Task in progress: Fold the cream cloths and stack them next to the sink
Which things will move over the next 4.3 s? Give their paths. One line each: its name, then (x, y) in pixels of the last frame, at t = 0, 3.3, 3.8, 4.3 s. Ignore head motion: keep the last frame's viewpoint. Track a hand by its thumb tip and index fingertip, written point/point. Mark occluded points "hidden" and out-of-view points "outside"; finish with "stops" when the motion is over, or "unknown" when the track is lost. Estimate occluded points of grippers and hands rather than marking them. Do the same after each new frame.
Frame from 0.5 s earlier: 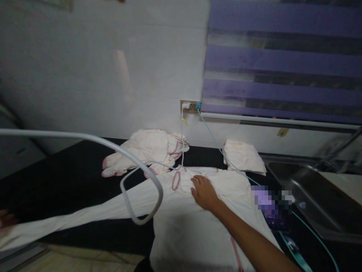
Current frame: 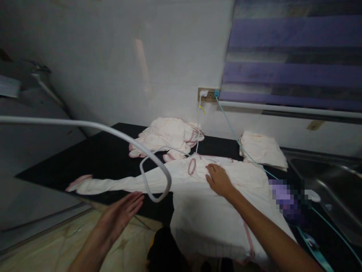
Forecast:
cream long-sleeved shirt with pink trim: (215, 204) (215, 206) (219, 209) (222, 208)
left hand: (127, 200)/(134, 193) (166, 164)/(169, 158) (226, 152)/(225, 145) (250, 180)/(241, 158)
right hand: (207, 176)/(206, 168) (207, 176)/(205, 167) (235, 151)/(223, 154) (252, 156)/(251, 162)

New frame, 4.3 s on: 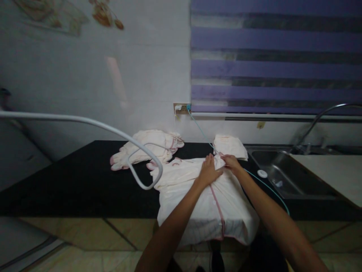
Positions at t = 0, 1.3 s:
left hand: (221, 171)/(213, 155) (183, 184)/(183, 174)
right hand: (221, 153)/(221, 157) (211, 179)/(213, 170)

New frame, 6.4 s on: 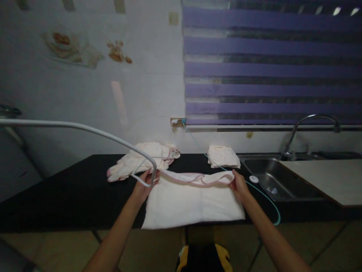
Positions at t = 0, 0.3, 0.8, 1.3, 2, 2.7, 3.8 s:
cream long-sleeved shirt with pink trim: (193, 199) (191, 196) (185, 198) (186, 198) (204, 195) (207, 193) (207, 192)
right hand: (231, 169)/(229, 174) (220, 169)/(219, 171) (206, 179)/(208, 167) (194, 185)/(194, 179) (190, 193)/(188, 182) (214, 183)/(211, 182) (213, 184)/(209, 183)

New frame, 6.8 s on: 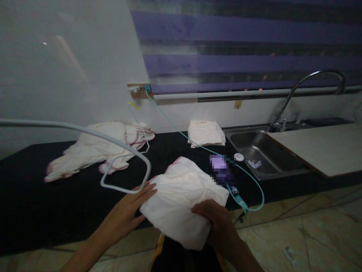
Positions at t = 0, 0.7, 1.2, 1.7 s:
cream long-sleeved shirt with pink trim: (184, 201) (193, 209) (201, 156) (205, 133)
right hand: (198, 222)/(192, 214) (220, 224)/(220, 203) unknown

